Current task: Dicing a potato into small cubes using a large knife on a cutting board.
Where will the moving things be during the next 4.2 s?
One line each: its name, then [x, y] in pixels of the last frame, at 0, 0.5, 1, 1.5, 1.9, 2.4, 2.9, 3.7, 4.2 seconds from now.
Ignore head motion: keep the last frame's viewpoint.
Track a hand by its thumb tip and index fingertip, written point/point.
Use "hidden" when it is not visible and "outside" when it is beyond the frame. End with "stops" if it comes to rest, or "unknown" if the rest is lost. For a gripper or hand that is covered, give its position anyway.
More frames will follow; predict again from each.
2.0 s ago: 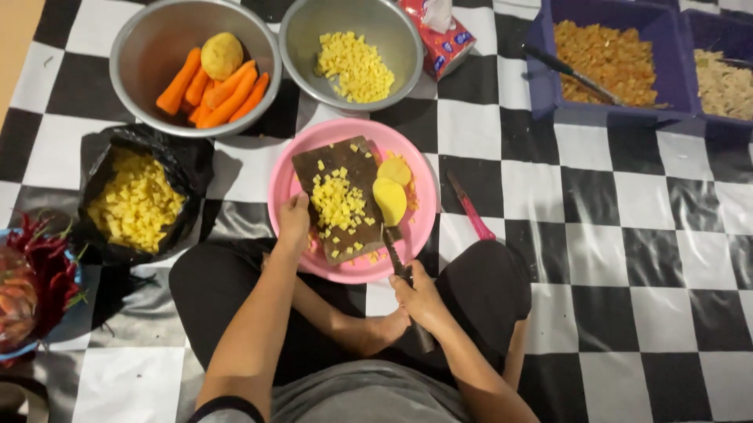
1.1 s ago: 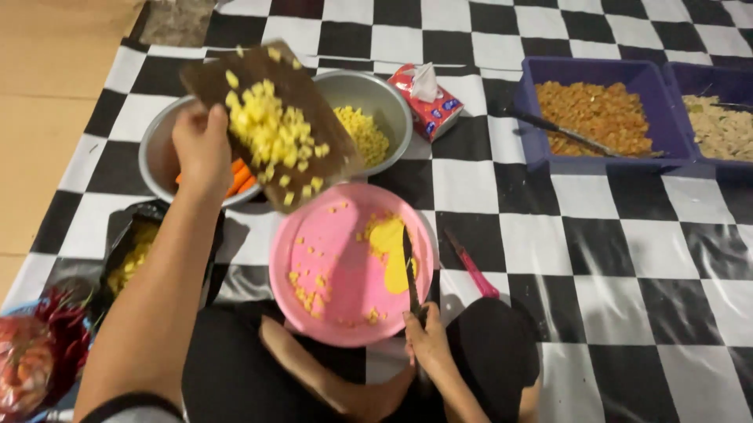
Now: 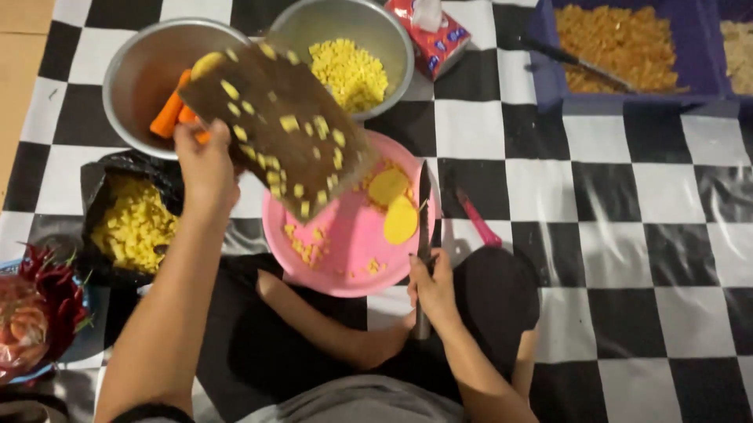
dark wooden cutting board: [280, 129] [334, 215] [331, 203] stops
large black-handled knife: [424, 241] [428, 238] [435, 232] [434, 230] [431, 230] [344, 242] [324, 238] [385, 227] [384, 227]
stack of potato slices: [395, 204] [395, 204] [403, 196] [397, 181] [403, 173] [232, 204] [227, 202] [334, 188] [338, 188]
left hand: [217, 123]/[207, 123] [289, 194]/[284, 190] [401, 224]/[389, 179] [393, 187]/[383, 168] [400, 190]/[397, 174] [234, 200]/[229, 203] [234, 199]/[233, 203] [334, 208]/[339, 200] [356, 215]/[331, 169]
right hand: [417, 258]/[420, 261] [418, 253]/[421, 258] [423, 245]/[426, 252] [421, 246]/[425, 253] [416, 250]/[423, 248] [357, 286]/[361, 268] [331, 268]/[338, 248] [387, 248]/[392, 242] [384, 247]/[390, 237]

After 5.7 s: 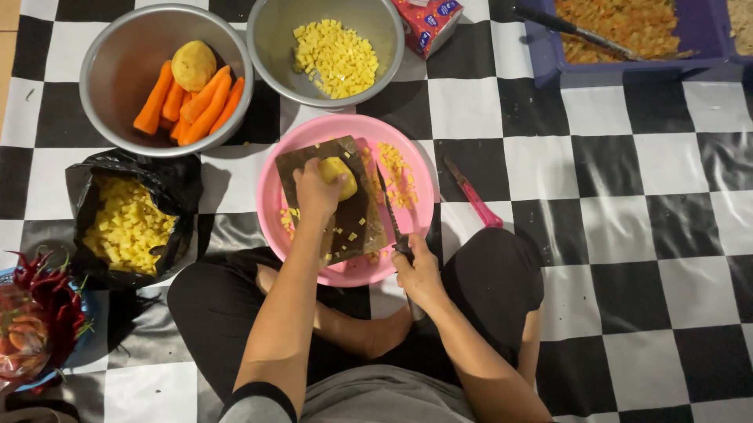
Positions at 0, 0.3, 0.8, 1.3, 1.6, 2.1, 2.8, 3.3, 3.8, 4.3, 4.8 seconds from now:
large black-handled knife: [395, 230] [385, 227] [378, 230] [377, 230] [376, 229] [376, 229] [378, 224] [372, 223] [367, 210] [376, 226] [367, 216]
left hand: [345, 178]/[318, 161] [360, 210]/[317, 159] [348, 219]/[320, 172] [350, 212]/[317, 185] [350, 209]/[313, 185] [353, 215]/[306, 168] [354, 217]/[320, 164] [352, 212]/[318, 168] [354, 210]/[321, 167] [353, 212]/[316, 161] [352, 212]/[317, 169]
right hand: [396, 251]/[398, 248] [389, 249]/[391, 244] [377, 260]/[381, 243] [376, 257]/[379, 243] [374, 258]/[379, 241] [377, 259]/[380, 241] [382, 254]/[385, 243] [382, 248]/[393, 248] [377, 230]/[387, 232] [386, 251]/[396, 254] [375, 239]/[386, 242]

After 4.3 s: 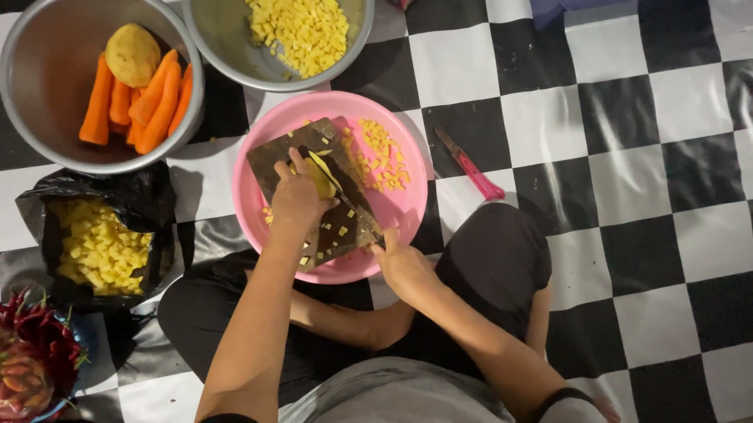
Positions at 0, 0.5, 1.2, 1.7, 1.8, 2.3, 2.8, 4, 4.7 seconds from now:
large black-handled knife: [361, 221] [350, 212] [359, 223] [348, 218] [344, 216] [342, 211] [349, 222] [353, 228] [332, 214]
left hand: [336, 204]/[289, 152] [336, 203]/[291, 160] [334, 207]/[289, 156] [331, 207]/[288, 162] [330, 206]/[287, 160] [329, 204]/[286, 159] [321, 209]/[285, 162] [319, 204]/[284, 158] [313, 202]/[287, 162]
right hand: [374, 248]/[386, 247] [360, 237]/[373, 236] [374, 254]/[385, 252] [364, 249]/[377, 246] [359, 245]/[373, 244] [355, 241]/[368, 237] [364, 254]/[376, 252] [368, 261]/[379, 248] [341, 239]/[353, 240]

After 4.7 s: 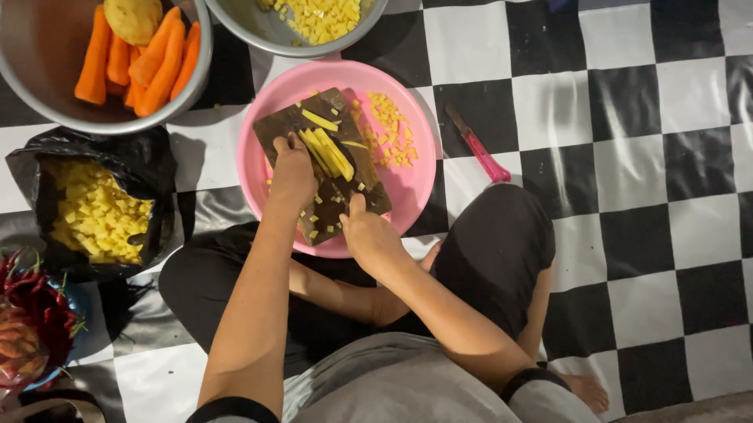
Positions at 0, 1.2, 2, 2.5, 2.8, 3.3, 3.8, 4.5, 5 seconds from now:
large black-handled knife: [337, 190] [338, 195] [348, 210] [335, 206] [335, 204] [334, 202] [335, 202] [335, 195] [349, 215]
left hand: [314, 178]/[289, 135] [315, 173]/[290, 137] [312, 176]/[285, 137] [298, 159]/[305, 155] [299, 157]/[304, 153] [298, 159]/[302, 152] [301, 159]/[303, 153] [302, 156]/[301, 151] [296, 155]/[296, 155]
right hand: [345, 216]/[356, 218] [345, 224]/[357, 226] [366, 248]/[377, 242] [348, 236]/[360, 238] [349, 233]/[360, 237] [345, 233]/[356, 236] [348, 231]/[360, 234] [345, 220]/[356, 220] [367, 252]/[376, 242]

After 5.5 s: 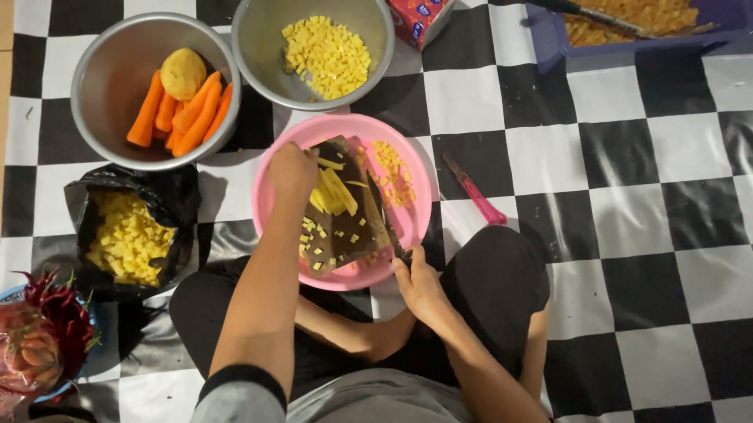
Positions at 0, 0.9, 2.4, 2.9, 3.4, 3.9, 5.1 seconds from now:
large black-handled knife: [389, 230] [391, 228] [403, 223] [401, 223] [400, 224] [398, 229] [361, 199]
left hand: [313, 153]/[301, 162] [331, 151]/[320, 149] [362, 158]/[359, 160] [317, 188]/[315, 195] [355, 174]/[289, 164] [346, 189]/[311, 151] [333, 206]/[308, 175]
right hand: [397, 260]/[405, 261] [389, 259]/[399, 258] [407, 251]/[412, 252] [403, 251]/[411, 249] [402, 253]/[410, 251] [400, 255]/[407, 252] [364, 231]/[379, 227]

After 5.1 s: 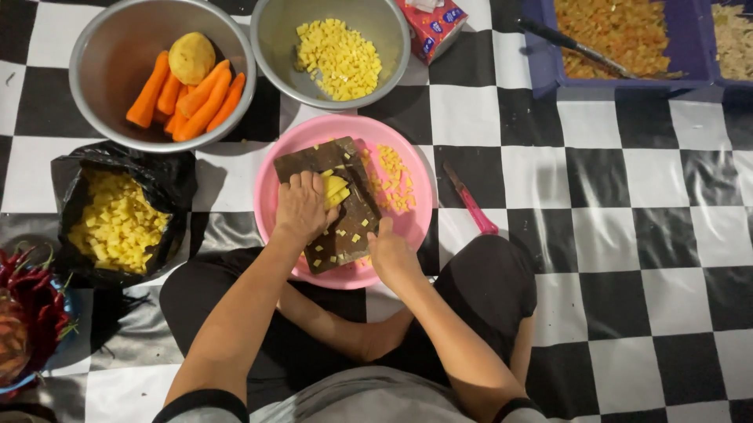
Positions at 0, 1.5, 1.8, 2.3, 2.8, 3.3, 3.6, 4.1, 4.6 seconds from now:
large black-handled knife: [368, 204] [374, 217] [370, 210] [371, 210] [369, 212] [373, 223] [367, 211] [370, 224] [361, 220]
right hand: [370, 236]/[383, 233] [388, 252]/[398, 255] [378, 244]/[390, 243] [380, 245]/[391, 245] [376, 244]/[387, 240] [387, 259]/[397, 260] [374, 246]/[386, 244] [380, 259]/[393, 257] [373, 250]/[384, 248]

